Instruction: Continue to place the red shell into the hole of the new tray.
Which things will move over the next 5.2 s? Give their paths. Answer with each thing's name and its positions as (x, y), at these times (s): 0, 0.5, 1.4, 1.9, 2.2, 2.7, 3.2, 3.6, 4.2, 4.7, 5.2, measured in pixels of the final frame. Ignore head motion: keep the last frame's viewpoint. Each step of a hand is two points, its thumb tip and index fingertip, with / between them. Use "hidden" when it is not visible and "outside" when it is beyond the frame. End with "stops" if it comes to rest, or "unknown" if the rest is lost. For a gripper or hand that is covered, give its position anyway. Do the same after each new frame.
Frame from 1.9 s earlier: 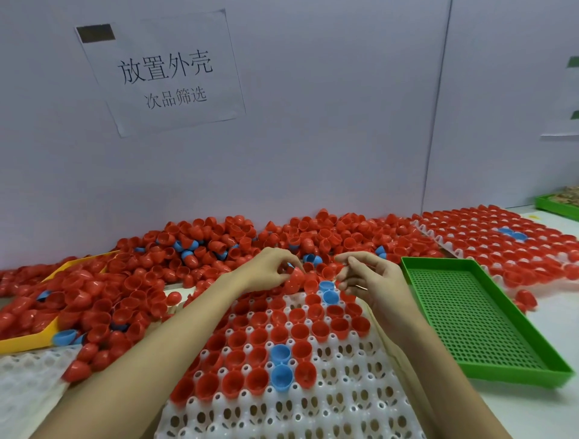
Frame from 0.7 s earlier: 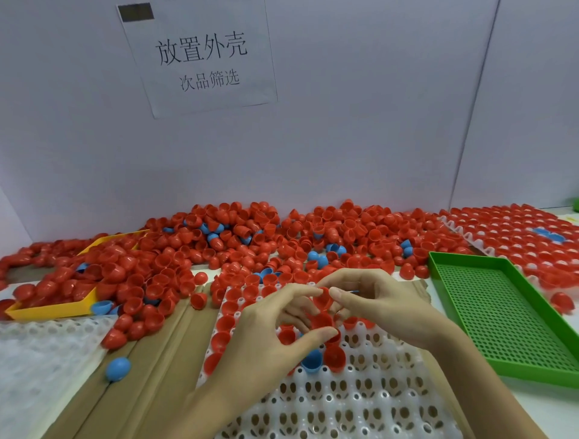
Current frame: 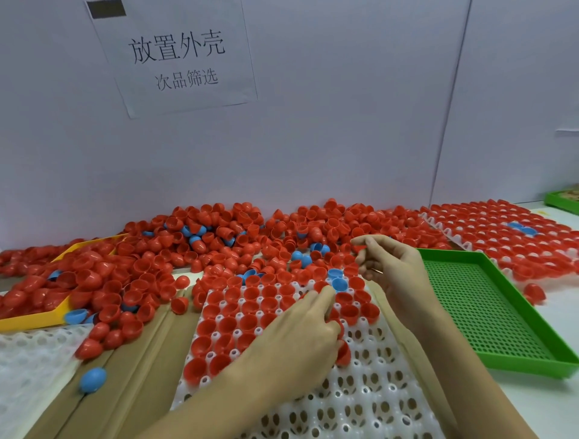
red hinged plastic shell: hidden hidden hidden hidden hidden hidden hidden hidden (278, 269) (286, 293) (294, 306)
left hand: (338, 339)/(320, 353) (297, 265)/(309, 266) (293, 265)/(305, 267) (308, 279)/(308, 278) (308, 283)/(307, 274) (285, 290)/(293, 279) (308, 242)/(319, 223) (309, 249)/(317, 218) (283, 289)/(277, 237) (281, 303)/(267, 257) (293, 316)/(294, 300)
right hand: (366, 240)/(350, 244) (365, 245)/(350, 250) (365, 247)/(349, 250) (365, 246)/(350, 251) (365, 247)/(350, 251) (366, 246)/(351, 251) (362, 248)/(347, 253) (359, 246)/(344, 252) (332, 254)/(319, 254) (296, 292)/(292, 283) (303, 313)/(296, 311)

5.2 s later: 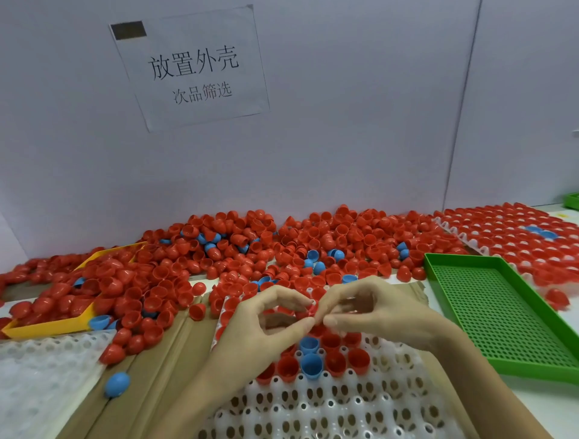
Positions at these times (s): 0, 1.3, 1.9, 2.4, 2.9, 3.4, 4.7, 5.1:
red hinged plastic shell: (312, 312) (379, 346) stops
red hinged plastic shell: hidden hidden hidden (314, 265) (325, 291) (365, 270) (395, 343) (391, 344)
red hinged plastic shell: hidden hidden hidden (300, 283) (294, 286) (287, 288) (271, 283) (278, 292)
left hand: (311, 322)/(312, 306) (349, 255)/(348, 261) (324, 251)/(327, 237) (311, 287)/(308, 269) (291, 287)/(317, 298) (278, 291)/(298, 301) (264, 283)/(281, 292) (267, 286)/(288, 307)
right hand: (321, 319)/(314, 317) (380, 248)/(369, 246) (383, 246)/(371, 244) (340, 273)/(330, 248) (323, 287)/(319, 271) (368, 268)/(360, 254) (401, 351)/(392, 336) (353, 348)/(336, 326)

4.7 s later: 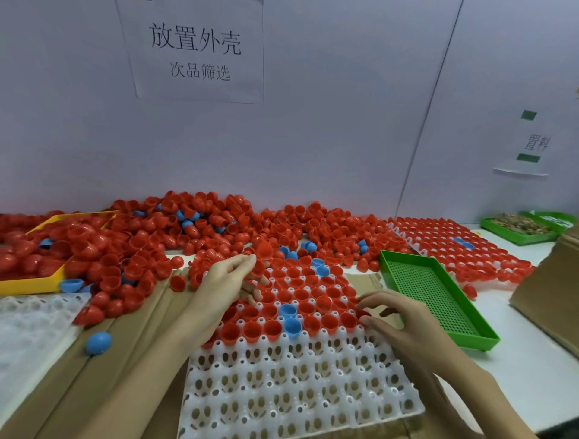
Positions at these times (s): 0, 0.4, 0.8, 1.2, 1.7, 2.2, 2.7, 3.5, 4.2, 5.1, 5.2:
red hinged plastic shell: (261, 258) (267, 266) (253, 271) (245, 280) (202, 367) stops
left hand: (255, 256)/(268, 266) (259, 259)/(275, 278) (256, 256)/(261, 295) (248, 243)/(234, 296) (191, 240)/(207, 281) (192, 257)/(201, 266) (190, 258)/(198, 255) (205, 236)/(204, 231) (254, 275)/(249, 266) (153, 262)/(157, 253) (133, 271)/(136, 259)
right hand: (363, 319)/(357, 307) (325, 316)/(311, 299) (293, 279)/(276, 270) (260, 291)/(248, 277) (210, 357)/(204, 356) (274, 269)/(274, 286) (358, 243)/(345, 246) (353, 245)/(340, 248) (291, 285)/(281, 263) (283, 250)/(271, 245) (317, 239)/(305, 240)

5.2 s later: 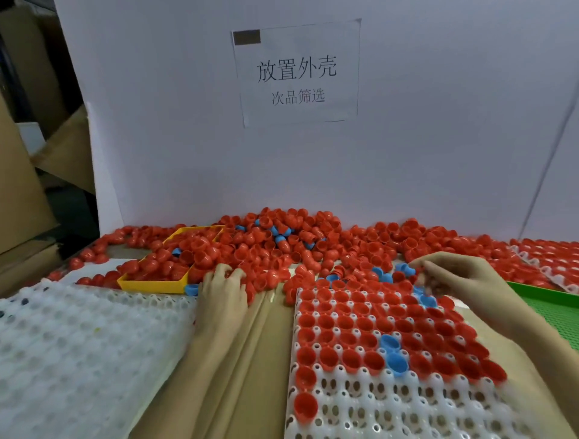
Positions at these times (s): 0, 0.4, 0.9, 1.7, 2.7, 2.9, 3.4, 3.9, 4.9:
red hinged plastic shell: hidden hidden hidden (370, 280) (409, 304) (408, 319) (360, 336) (338, 393) (335, 398)
left hand: (240, 282)/(241, 271) (308, 263)/(312, 256) (345, 274)/(349, 265) (364, 286)/(366, 275) (279, 275)/(279, 258) (391, 316)/(408, 290) (356, 341)/(368, 319) (345, 392)/(344, 384) (337, 263)/(341, 259)
right hand: (427, 265)/(411, 266) (461, 271)/(447, 265) (458, 272)/(443, 269) (426, 293)/(412, 274) (413, 299)/(402, 296) (407, 311)/(402, 310) (421, 295)/(402, 290) (429, 289)/(409, 288) (447, 281)/(428, 282)

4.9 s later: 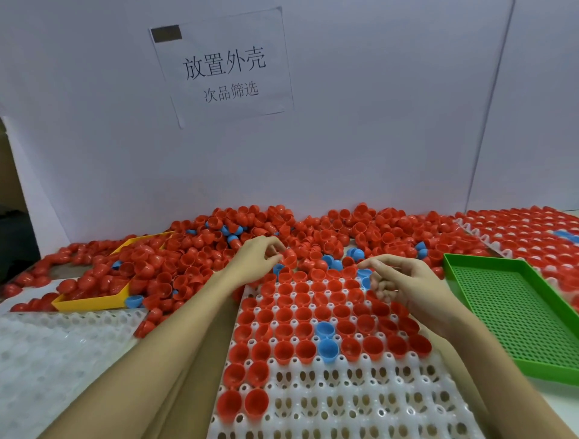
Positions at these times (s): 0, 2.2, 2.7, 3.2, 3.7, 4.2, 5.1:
red hinged plastic shell: hidden hidden hidden hidden hidden (301, 258) (318, 309)
right hand: (372, 262)/(358, 265) (355, 278)/(339, 266) (367, 268)/(351, 263) (375, 262)/(360, 258) (381, 259)/(365, 256) (379, 261)/(363, 260) (330, 314)/(324, 298)

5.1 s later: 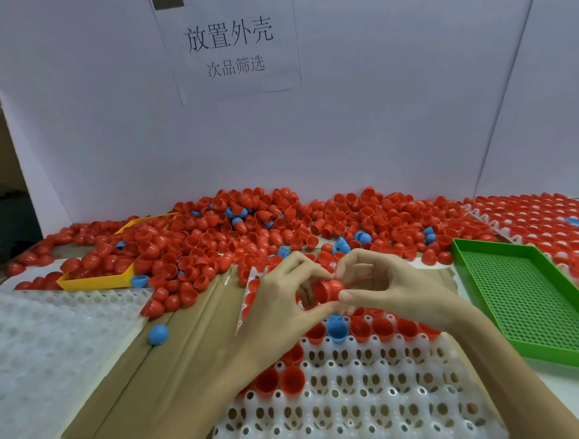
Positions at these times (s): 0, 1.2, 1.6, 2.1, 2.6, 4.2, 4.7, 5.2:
red hinged plastic shell: hidden hidden hidden (273, 253) (299, 269) hidden (318, 369) (318, 369)
red hinged plastic shell: hidden hidden hidden (302, 276) (332, 286) (351, 278) (343, 337) (345, 365)
left hand: (343, 303)/(332, 281) (274, 206)/(284, 189) (289, 217)/(285, 211) (293, 254)/(297, 245) (319, 274)/(324, 261) unknown
right hand: (341, 295)/(335, 279) (363, 252)/(350, 258) (364, 252)/(351, 260) (358, 260)/(346, 258) (340, 283)/(333, 280) (358, 273)/(353, 278) (348, 321)/(343, 328) (369, 261)/(356, 269)

